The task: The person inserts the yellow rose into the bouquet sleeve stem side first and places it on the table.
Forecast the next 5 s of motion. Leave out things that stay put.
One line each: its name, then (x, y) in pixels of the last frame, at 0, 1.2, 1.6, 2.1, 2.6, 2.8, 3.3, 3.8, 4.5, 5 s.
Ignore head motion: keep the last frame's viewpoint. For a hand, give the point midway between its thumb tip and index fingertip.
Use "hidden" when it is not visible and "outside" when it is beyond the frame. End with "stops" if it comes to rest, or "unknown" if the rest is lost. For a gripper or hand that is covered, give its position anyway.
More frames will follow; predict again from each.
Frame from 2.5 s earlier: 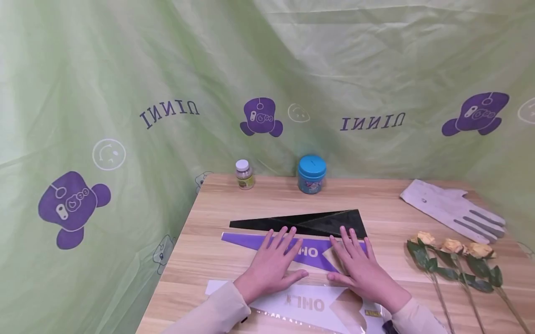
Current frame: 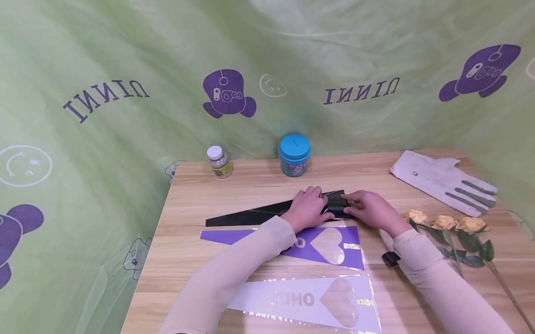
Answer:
black bouquet sleeve: (276, 211) (273, 215) (277, 212) (278, 210) (281, 208) (284, 209) (290, 211) (295, 214) stops
yellow rose: (417, 225) (417, 225) (417, 225) (417, 225) (417, 225) (417, 225) (417, 225) (417, 225) (417, 225) (424, 255)
left hand: (330, 210) (337, 217) (339, 218) (335, 213) (334, 201) (332, 204) (331, 203) (333, 203) stops
right hand: (345, 204) (347, 202) (348, 205) (341, 199) (340, 202) (340, 202) (342, 197) (374, 201) (429, 247) (425, 251)

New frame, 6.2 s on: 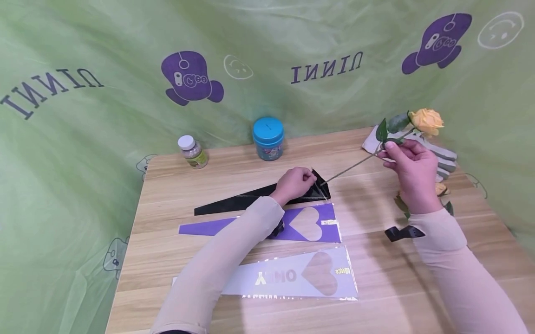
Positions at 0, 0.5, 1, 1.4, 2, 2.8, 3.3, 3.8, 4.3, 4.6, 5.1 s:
black bouquet sleeve: (262, 193) (261, 194) (261, 194) (260, 194) (258, 194) (255, 194) (254, 193) stops
yellow rose: (379, 152) (373, 153) (370, 156) (363, 160) (354, 163) (346, 166) (341, 167) (335, 168) stops
right hand: (395, 146) (386, 148) (383, 152) (378, 156) (372, 158) (373, 160) (368, 161) (360, 164) (357, 162) (356, 163) (353, 164)

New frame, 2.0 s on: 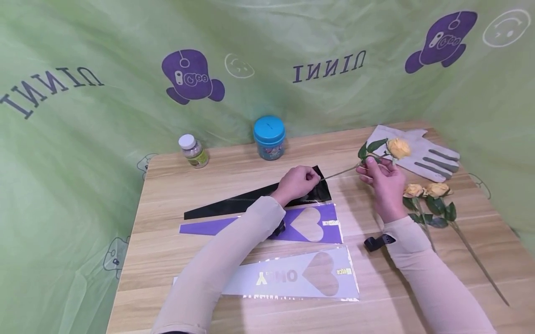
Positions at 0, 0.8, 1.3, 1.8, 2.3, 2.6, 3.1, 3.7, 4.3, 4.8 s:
yellow rose: (358, 165) (353, 167) (348, 169) (342, 170) (337, 169) (337, 169) (335, 170) (330, 172) (326, 173) (323, 172)
right hand: (374, 158) (375, 160) (370, 161) (362, 164) (359, 162) (358, 163) (355, 164) (348, 166) (343, 167) (339, 170)

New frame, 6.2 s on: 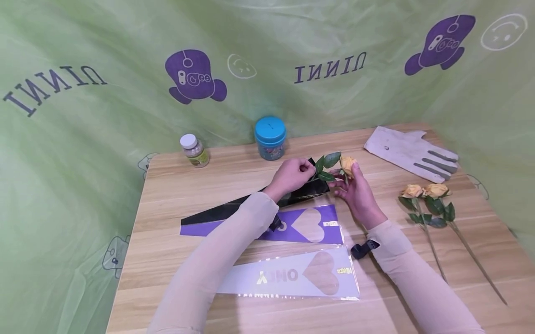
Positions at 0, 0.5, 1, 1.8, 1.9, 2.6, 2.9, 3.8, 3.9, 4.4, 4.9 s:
black bouquet sleeve: (241, 202) (250, 193) (250, 192) (255, 184) stops
yellow rose: (322, 173) (323, 175) (319, 172) (322, 171) (322, 171) (323, 172) (324, 172) (321, 174) (321, 174) (317, 181) (316, 184)
right hand: (347, 165) (341, 168) (343, 168) (336, 172) (335, 173) (332, 174) (330, 175) (326, 175) (326, 175) (326, 175) (316, 184)

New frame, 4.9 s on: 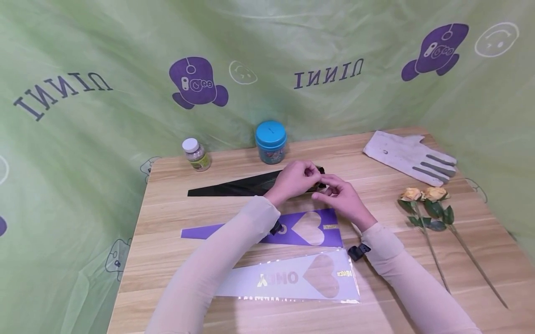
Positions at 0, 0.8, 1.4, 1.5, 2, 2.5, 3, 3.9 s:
black bouquet sleeve: (257, 185) (257, 184) (243, 185) (235, 187) (265, 182) (264, 182) (264, 178) (253, 183)
purple bouquet sleeve: (283, 229) (283, 229) (283, 229) (283, 229) (283, 229) (283, 229) (283, 229) (259, 237)
yellow rose: (315, 186) (299, 184) (289, 183) (285, 184) (281, 184) (276, 184) (274, 179) (270, 182)
left hand: (320, 176) (318, 174) (290, 174) (280, 180) (271, 193) (268, 196) (266, 187) (293, 254)
right hand: (315, 187) (307, 189) (308, 180) (308, 180) (317, 178) (315, 177) (311, 170) (319, 244)

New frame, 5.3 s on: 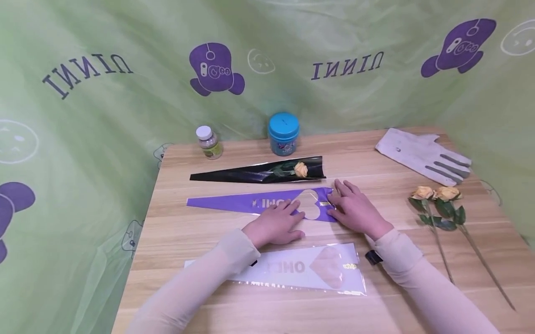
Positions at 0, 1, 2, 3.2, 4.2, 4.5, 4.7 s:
purple bouquet sleeve: (271, 202) (270, 201) (262, 204) (264, 206) (259, 206) stops
left hand: (306, 225) (306, 224) (307, 216) (315, 197) stops
right hand: (329, 205) (335, 190) (324, 196) (317, 197) (440, 214) (435, 214) (431, 215)

